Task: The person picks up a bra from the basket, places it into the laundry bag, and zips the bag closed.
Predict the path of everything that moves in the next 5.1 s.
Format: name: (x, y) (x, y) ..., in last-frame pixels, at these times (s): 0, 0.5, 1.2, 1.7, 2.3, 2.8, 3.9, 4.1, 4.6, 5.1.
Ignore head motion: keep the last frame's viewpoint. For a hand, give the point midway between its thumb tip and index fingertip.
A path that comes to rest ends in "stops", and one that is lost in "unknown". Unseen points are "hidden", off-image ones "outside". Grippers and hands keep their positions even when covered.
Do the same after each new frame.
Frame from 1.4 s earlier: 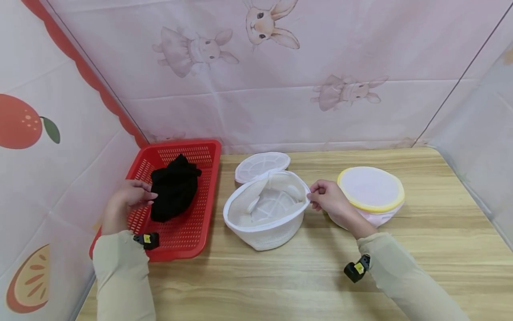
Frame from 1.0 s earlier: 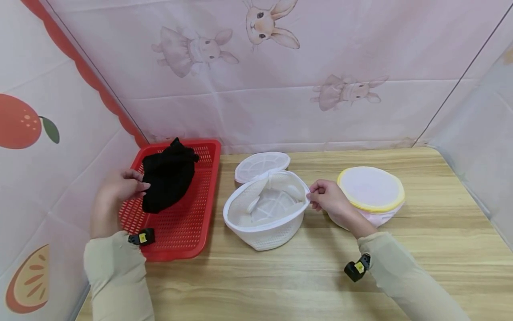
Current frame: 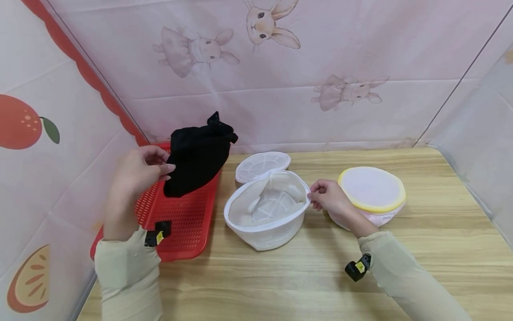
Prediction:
black bra: (199, 158) (235, 163) (264, 182) (267, 189) (270, 199) (276, 200) (284, 204) stops
white mesh laundry bag: (267, 210) (268, 211) (267, 216) (268, 217) (267, 214) (269, 214) (279, 212) (280, 213) (281, 212) (286, 205)
left hand: (169, 164) (206, 167) (236, 184) (237, 191) (250, 193) (257, 192) (252, 191) (243, 195) (246, 195) (251, 181)
right hand: (304, 195) (305, 195) (305, 196) (305, 196) (302, 193) (304, 191) (308, 184) (310, 184) (314, 185) (321, 186)

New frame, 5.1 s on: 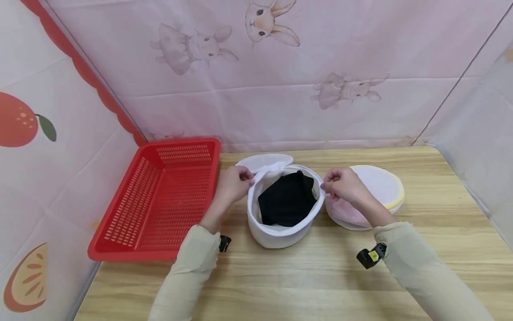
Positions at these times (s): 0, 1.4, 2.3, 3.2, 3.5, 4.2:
left hand: (250, 180) (269, 176) (260, 176) (248, 177) (245, 178) (244, 181)
right hand: (319, 185) (276, 185) (275, 188) (310, 174) (315, 188) (321, 193)

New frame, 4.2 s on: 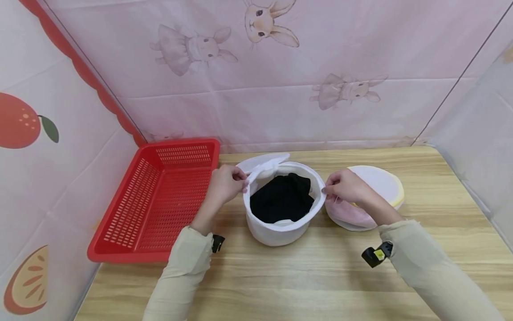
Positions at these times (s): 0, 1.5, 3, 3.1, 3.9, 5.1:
white mesh laundry bag: (282, 202) (292, 204) stops
left hand: (244, 182) (234, 184) (239, 176) (239, 175) (234, 159) (242, 162)
right hand: (321, 193) (331, 186) (331, 192) (331, 192) (330, 192) (330, 187)

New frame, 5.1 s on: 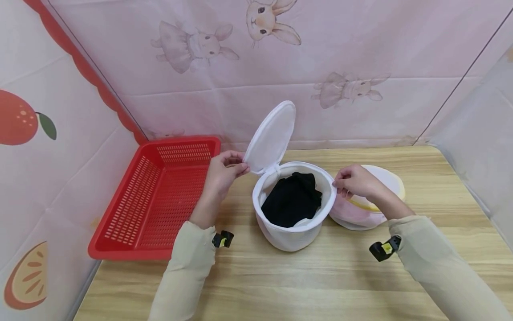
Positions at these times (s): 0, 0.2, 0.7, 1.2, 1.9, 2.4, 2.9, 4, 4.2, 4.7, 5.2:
left hand: (244, 160) (245, 166) (250, 181) (251, 196) (248, 188) (250, 191) (250, 191) (251, 191) (251, 190) (253, 186) (258, 186)
right hand: (331, 187) (330, 186) (332, 185) (330, 186) (330, 187) (330, 189) (330, 189) (329, 189) (329, 189) (330, 184) (327, 172)

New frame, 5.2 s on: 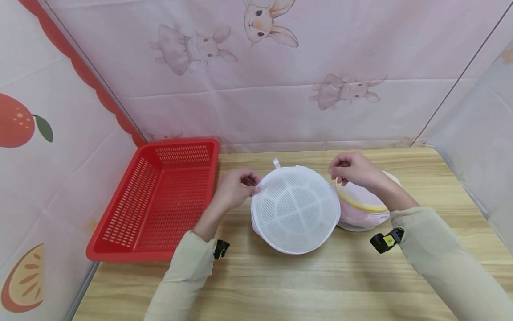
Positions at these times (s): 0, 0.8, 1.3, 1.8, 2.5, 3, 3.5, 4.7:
left hand: (256, 186) (265, 191) (266, 191) (265, 191) (261, 190) (252, 191) (246, 193) (262, 185)
right hand: (326, 172) (307, 172) (304, 175) (308, 173) (308, 171) (313, 173) (319, 178) (317, 175)

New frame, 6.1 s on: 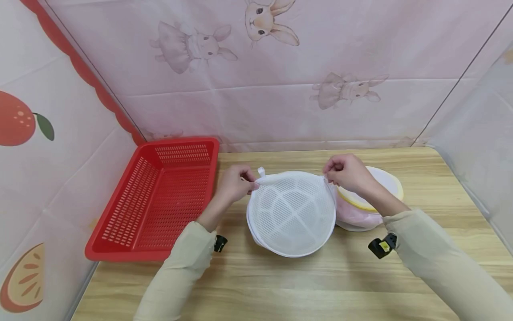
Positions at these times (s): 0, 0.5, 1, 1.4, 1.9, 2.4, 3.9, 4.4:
left hand: (253, 184) (246, 185) (246, 191) (245, 191) (243, 178) (262, 167) (263, 180) (262, 175)

